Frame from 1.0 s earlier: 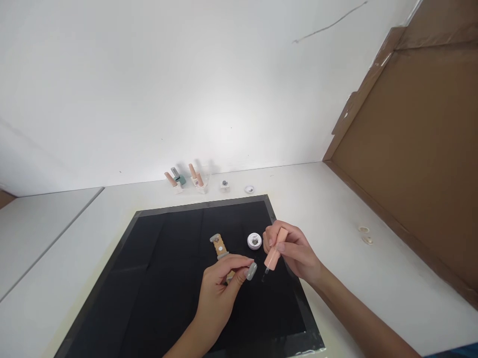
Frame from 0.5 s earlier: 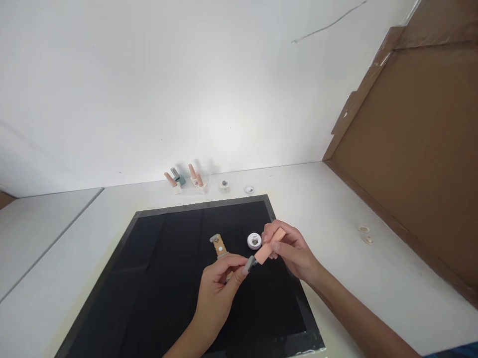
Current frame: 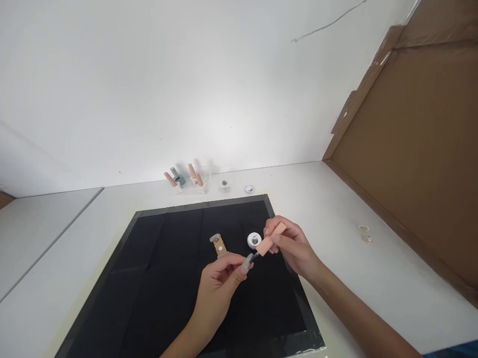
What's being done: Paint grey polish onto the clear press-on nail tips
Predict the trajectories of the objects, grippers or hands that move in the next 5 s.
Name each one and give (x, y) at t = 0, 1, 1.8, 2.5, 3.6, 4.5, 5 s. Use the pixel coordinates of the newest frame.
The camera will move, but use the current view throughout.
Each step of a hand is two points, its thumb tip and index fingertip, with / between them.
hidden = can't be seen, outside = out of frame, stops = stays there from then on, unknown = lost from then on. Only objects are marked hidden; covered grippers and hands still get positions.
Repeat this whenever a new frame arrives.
grey press-on nail tip on metal stand: (247, 264) (249, 264) (253, 268) (257, 268) (262, 270) (261, 271) (263, 274)
peach nail polish brush cap: (270, 241) (270, 238) (269, 245) (277, 246) (275, 251) (276, 250) (272, 243)
left hand: (249, 264)/(252, 266) (246, 266)/(250, 267) (247, 269)/(254, 270) (249, 271)/(253, 272) (252, 274)/(258, 274) (252, 273)/(258, 271) (254, 275)/(260, 275)
right hand: (270, 234)/(268, 237) (270, 232)/(268, 235) (270, 239)/(268, 242) (275, 240)/(276, 244) (272, 247)/(273, 250) (275, 245)/(275, 248) (270, 237)/(270, 241)

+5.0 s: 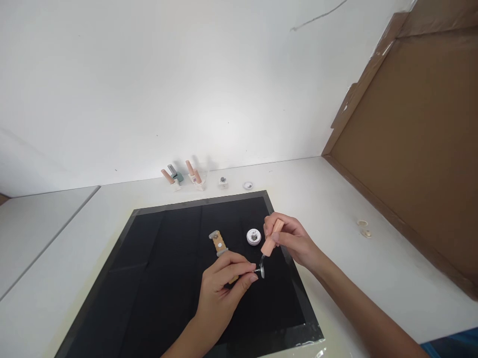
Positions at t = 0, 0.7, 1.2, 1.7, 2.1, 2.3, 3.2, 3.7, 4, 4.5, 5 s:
grey press-on nail tip on metal stand: (262, 271) (260, 270) (256, 268) (254, 265) (254, 267) (250, 263) (250, 260) (245, 259) (247, 260) (247, 262) (245, 255)
peach nail polish brush cap: (272, 240) (275, 247) (274, 231) (269, 245) (272, 230) (275, 227) (271, 228) (271, 244) (268, 244) (274, 230) (268, 241)
left hand: (253, 271)/(260, 271) (249, 268)/(256, 267) (250, 266)/(254, 266) (249, 264)/(252, 264) (249, 267)/(253, 267) (247, 260)/(249, 261) (247, 259)/(248, 260) (246, 254)/(247, 253) (248, 257)/(248, 257) (246, 259)/(246, 259) (246, 254)/(248, 257)
right hand: (269, 234)/(270, 238) (273, 244)/(274, 246) (274, 224)/(274, 227) (269, 239)/(267, 242) (271, 224)/(270, 227) (276, 220)/(274, 224) (270, 220)/(270, 224) (273, 240)/(269, 241) (270, 242)/(266, 243) (275, 224)/(273, 227) (270, 239)/(266, 240)

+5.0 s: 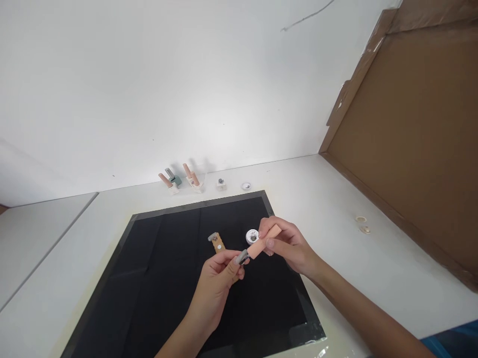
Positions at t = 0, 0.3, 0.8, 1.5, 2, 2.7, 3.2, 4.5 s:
grey press-on nail tip on metal stand: (242, 258) (240, 257) (238, 257) (240, 263) (246, 264) (256, 269) (255, 271) (235, 252)
peach nail polish brush cap: (264, 243) (265, 238) (267, 234) (264, 234) (271, 235) (267, 243) (272, 229) (265, 231)
left hand: (243, 256)/(245, 259) (243, 256)/(245, 259) (240, 255)/(243, 258) (243, 261)/(247, 264) (244, 262)/(244, 262) (248, 272)/(252, 274) (248, 271)/(250, 271) (237, 260)/(231, 261)
right hand: (266, 240)/(261, 241) (267, 234)/(263, 235) (269, 230)/(266, 232) (265, 228)/(263, 232) (272, 227)/(269, 232) (265, 238)/(265, 241) (272, 223)/(272, 226) (266, 224)/(264, 227)

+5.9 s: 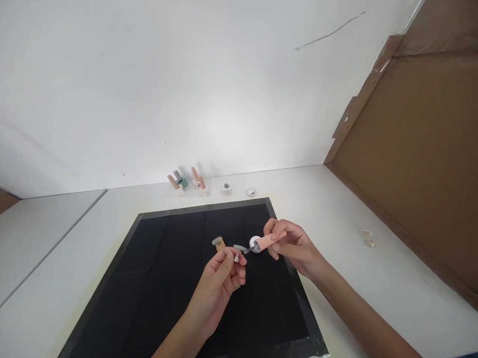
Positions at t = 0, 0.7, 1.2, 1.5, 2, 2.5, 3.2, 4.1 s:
grey press-on nail tip on metal stand: (240, 250) (242, 256) (246, 262) (248, 263) (250, 267) (251, 275) (256, 279) (256, 277)
peach nail polish brush cap: (270, 241) (275, 238) (276, 239) (276, 245) (274, 250) (276, 242) (273, 249) (271, 256)
left hand: (234, 250)/(240, 257) (242, 261)/(239, 263) (240, 261)/(241, 265) (242, 262)/(243, 264) (244, 264)/(244, 265) (244, 267)/(246, 268) stops
right hand: (273, 244)/(275, 243) (278, 232)/(273, 234) (278, 235)/(276, 234) (279, 241)/(278, 240) (276, 247)/(275, 244) (277, 236)/(278, 236) (274, 243)/(273, 242) (272, 252)/(271, 249)

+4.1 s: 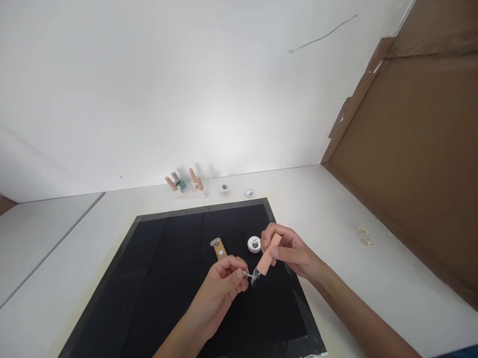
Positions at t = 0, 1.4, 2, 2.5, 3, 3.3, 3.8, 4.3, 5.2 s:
grey press-on nail tip on metal stand: (254, 277) (255, 276) (256, 277) (258, 276) (258, 278) (251, 267) (244, 264) (245, 264) (250, 270)
peach nail polish brush cap: (268, 256) (268, 252) (275, 240) (271, 252) (274, 242) (274, 242) (271, 245) (265, 247) (273, 248)
left hand: (246, 269)/(245, 270) (246, 271)/(244, 272) (248, 274)/(244, 275) (251, 278)/(246, 278) (252, 278)/(246, 279) (247, 265)/(248, 264) (247, 262)/(248, 263) (247, 265)/(247, 267) (247, 266)/(247, 267)
right hand: (269, 252)/(269, 249) (267, 246)/(267, 245) (275, 234)/(274, 234) (270, 249)/(269, 245) (273, 236)/(273, 236) (276, 235)/(275, 236) (272, 240)/(271, 239) (266, 243)/(266, 241) (275, 241)/(274, 242)

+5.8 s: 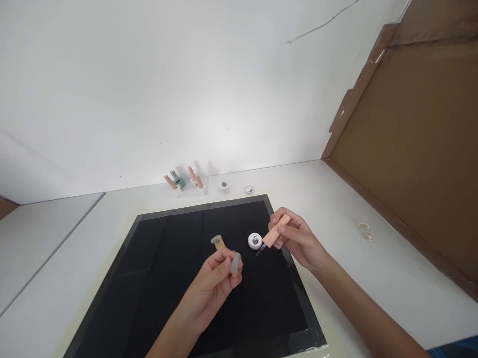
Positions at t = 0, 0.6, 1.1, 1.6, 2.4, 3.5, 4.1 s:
grey press-on nail tip on metal stand: (235, 264) (225, 248) (246, 259) (252, 267) (256, 274) (254, 272) (256, 278)
peach nail polish brush cap: (276, 232) (276, 232) (273, 240) (270, 245) (275, 238) (274, 244) (271, 241)
left hand: (234, 258)/(234, 261) (222, 247)/(223, 251) (240, 257)/(239, 261) (246, 267)/(244, 271) (249, 272)/(246, 275) (248, 270)/(247, 271) (252, 276)/(249, 277)
right hand: (276, 225)/(275, 226) (276, 226)/(276, 226) (276, 237)/(274, 234) (271, 242)/(270, 240) (275, 231)/(274, 231) (276, 239)/(273, 237) (273, 234)/(270, 233)

